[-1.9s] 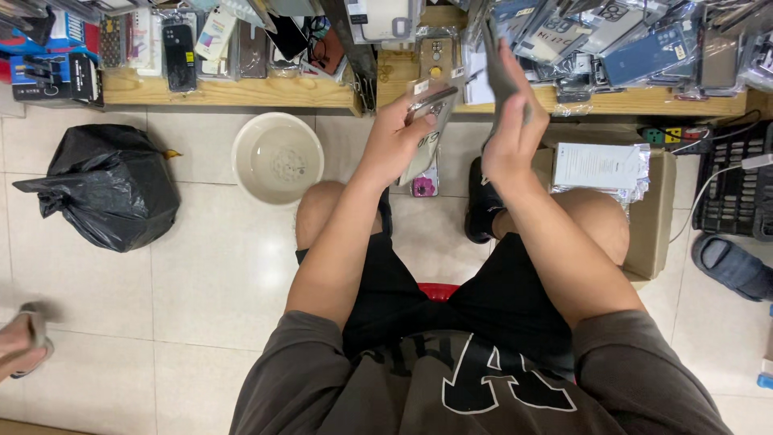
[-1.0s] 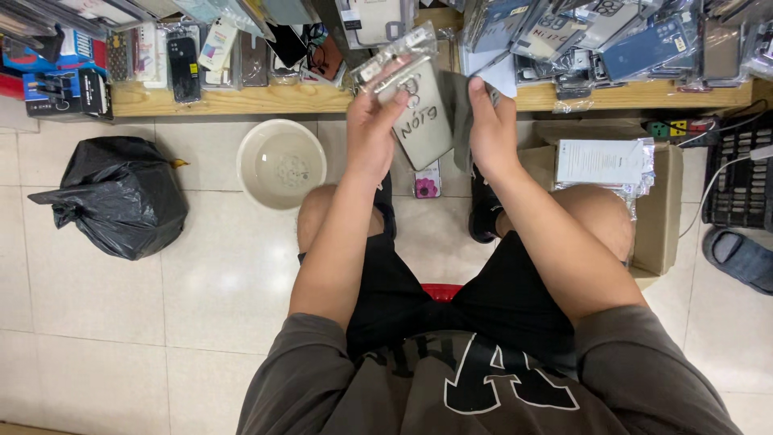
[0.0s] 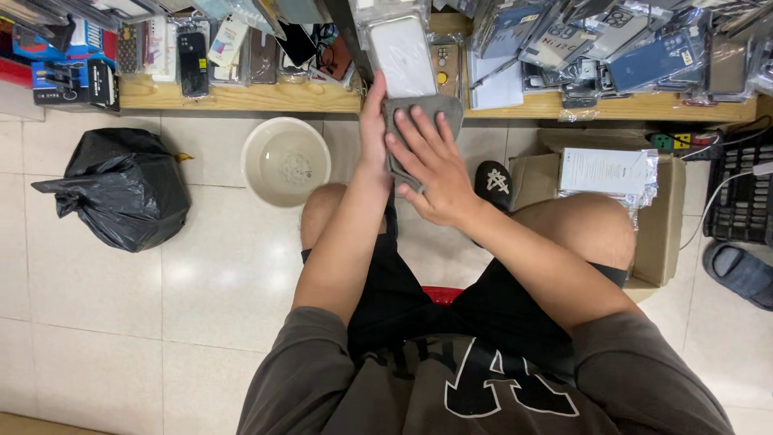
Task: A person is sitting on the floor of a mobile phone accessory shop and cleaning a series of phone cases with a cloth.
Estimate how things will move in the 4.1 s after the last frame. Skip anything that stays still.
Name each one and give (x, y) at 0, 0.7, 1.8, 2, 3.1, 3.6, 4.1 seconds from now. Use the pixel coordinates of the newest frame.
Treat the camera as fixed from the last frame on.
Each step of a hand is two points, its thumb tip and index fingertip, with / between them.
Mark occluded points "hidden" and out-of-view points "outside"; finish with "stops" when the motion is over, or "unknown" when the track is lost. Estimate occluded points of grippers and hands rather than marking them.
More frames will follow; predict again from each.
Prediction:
gray cleaning cloth: (423, 133) (503, 71) (512, 56) (479, 74) (475, 120) (491, 104) (576, 84)
clear phone case in wrapper: (403, 73) (465, 118) (465, 113) (466, 120) (433, 72) (452, 84) (466, 106)
left hand: (375, 72)/(418, 58) (456, 126)/(455, 91) (453, 143)/(467, 85) (455, 146)/(467, 91) (445, 93)/(443, 81) (438, 81)/(418, 63) (453, 125)/(444, 114)
right hand: (402, 187)/(389, 135) (532, 58)/(517, 52) (512, 108)/(488, 57) (498, 100)/(469, 70) (512, 84)/(483, 78) (489, 97)/(481, 77) (564, 44)/(572, 32)

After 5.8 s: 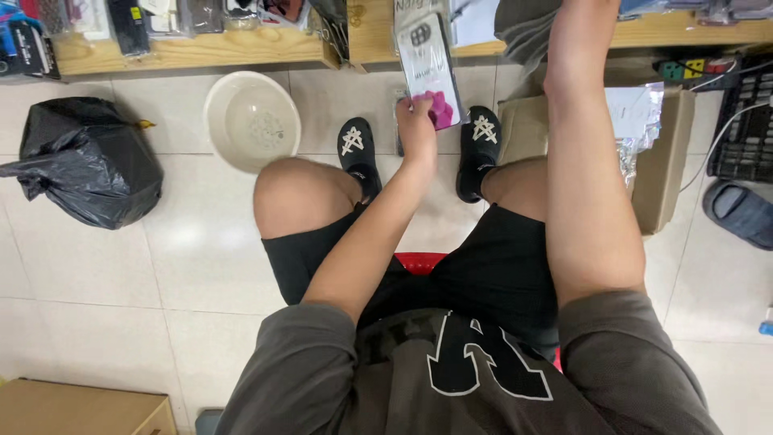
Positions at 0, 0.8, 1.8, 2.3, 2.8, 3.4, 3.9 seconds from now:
gray cleaning cloth: hidden outside (397, 99) (398, 14) (390, 107) (436, 70) (468, 26)
white phone case with pink flower: (428, 70) (433, 72) (292, 6) (375, 105) (269, 7) (334, 6) (407, 37)
left hand: (429, 95)/(419, 97) (436, 106)/(432, 18) (295, 25)/outside (360, 54)/(402, 17) (266, 26)/outside (382, 37)/(369, 3) (428, 75)/(414, 32)

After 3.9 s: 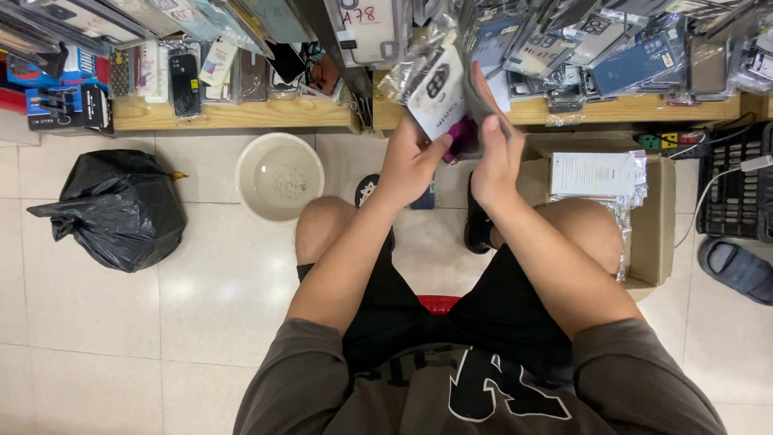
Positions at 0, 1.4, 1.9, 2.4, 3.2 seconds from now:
gray cleaning cloth: (483, 97) (476, 116) (403, 136) (481, 75) (437, 92)
white phone case with pink flower: (441, 101) (422, 108) (406, 85) (454, 143) (426, 157)
left hand: (448, 133)/(437, 102) (416, 103)/(399, 61) (366, 99)/(426, 105) (456, 160)/(464, 123) (416, 124)/(435, 90)
right hand: (492, 112)/(477, 74) (519, 89)/(473, 79) (392, 198)/(375, 151) (498, 74)/(480, 37) (426, 141)/(425, 83)

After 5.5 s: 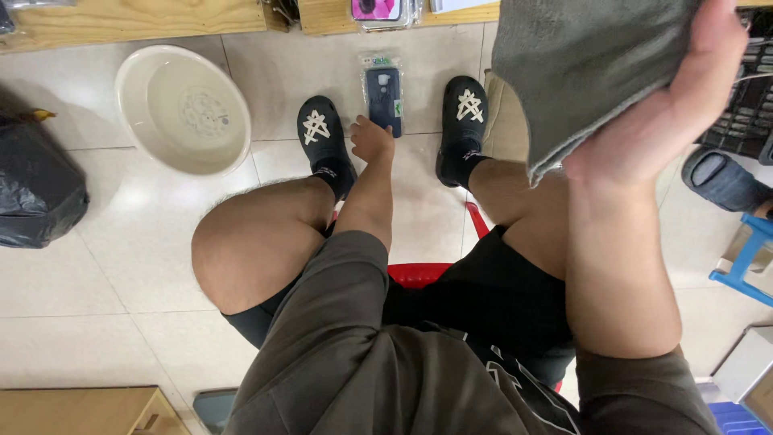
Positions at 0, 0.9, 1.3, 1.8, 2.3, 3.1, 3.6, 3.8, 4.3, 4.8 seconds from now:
gray cleaning cloth: (586, 66) (573, 43) (656, 46) (527, 62) (440, 119) (425, 157) (370, 281) (433, 118) (413, 165) (320, 239)
navy blue phone case in wrapper: (383, 99) (418, 117) (453, 42) outside (404, 53) (389, 100) (223, 12) (302, 33) (372, 103) (224, 1)
left hand: (388, 127)/(363, 122) (424, 147)/(426, 142) (453, 161)/(437, 91) (409, 133)/(416, 45) (405, 148)/(385, 46) (325, 144)/(405, 103) (153, 120)/(93, 30) (276, 137)/(220, 16) (337, 151)/(389, 102) (105, 128)/(132, 53)
right hand: (720, 5)/outside outside outside (510, 134)/outside (432, 189)/(420, 91) (382, 261)/(341, 187) (350, 293)/(326, 188) (486, 104)/(471, 91) (374, 255)/(346, 178) (347, 302)/(296, 258)

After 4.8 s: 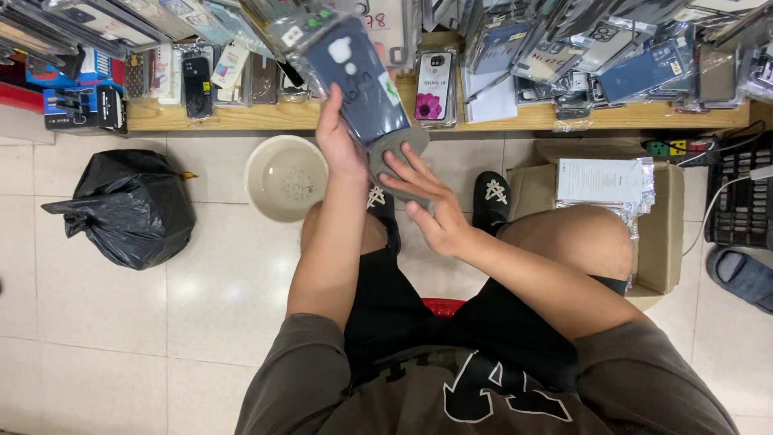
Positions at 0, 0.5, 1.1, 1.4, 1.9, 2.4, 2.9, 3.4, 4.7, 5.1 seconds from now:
gray cleaning cloth: (399, 157) (481, 121) (479, 126) (477, 137) (495, 89) (492, 112) (465, 128) (483, 82) (417, 169) (474, 126)
navy blue phone case in wrapper: (358, 80) (407, 88) (417, 99) (421, 98) (444, 117) (450, 112) (391, 88) (449, 166) (385, 90) (448, 138)
left hand: (337, 64)/(350, 48) (432, 112)/(425, 94) (436, 123)/(425, 100) (438, 123)/(429, 100) (453, 124)/(450, 126) (452, 133)/(456, 136) (386, 99)/(398, 92) (441, 128)/(473, 115) (393, 88)/(364, 56) (441, 125)/(441, 82)
right hand: (407, 201)/(379, 177) (512, 106)/(483, 93) (500, 108)/(482, 99) (483, 99)/(469, 107) (499, 86)/(481, 77) (490, 96)/(475, 75) (447, 179)/(437, 123) (454, 132)/(450, 79) (427, 199)/(407, 163) (489, 149)/(471, 104)

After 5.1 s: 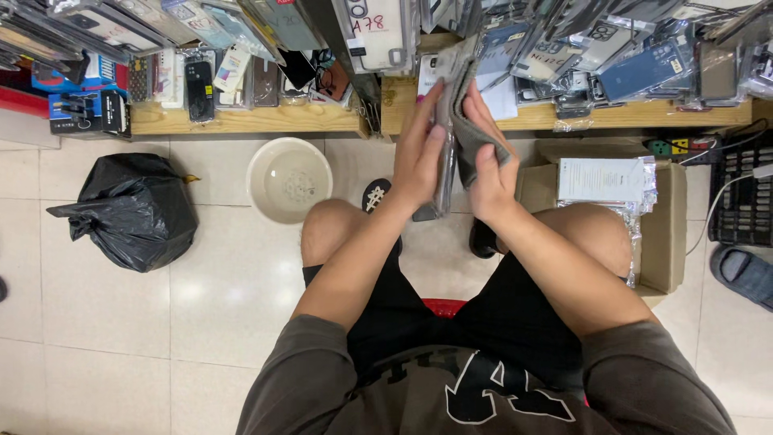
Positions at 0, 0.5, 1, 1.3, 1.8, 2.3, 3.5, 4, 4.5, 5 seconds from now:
gray cleaning cloth: (471, 127) (489, 101) (473, 101) (475, 126) (401, 164) (453, 121) hidden hidden (529, 97) (529, 136)
navy blue phone case in wrapper: (446, 139) (427, 150) (428, 142) (421, 132) (381, 99) (444, 180) (451, 85) (444, 90) (437, 95) (437, 95)
dark gray phone case in wrapper: (424, 213) (424, 213) (424, 213) (424, 213) (424, 213) (424, 213) (424, 213) (424, 213) (424, 194) (450, 168)
left hand: (438, 126)/(438, 83) (441, 133)/(449, 104) (437, 136)/(447, 105) (420, 102)/(381, 70) (348, 84)/(381, 70) (442, 141)/(469, 127) (443, 116)/(423, 102) (429, 205)/(407, 208) (427, 216)/(427, 218) (460, 211)/(453, 173)
right hand: (486, 149)/(467, 104) (502, 130)/(480, 86) (475, 96)/(461, 104) (503, 93)/(486, 96) (392, 230)/(373, 185) (452, 135)/(436, 93) unknown

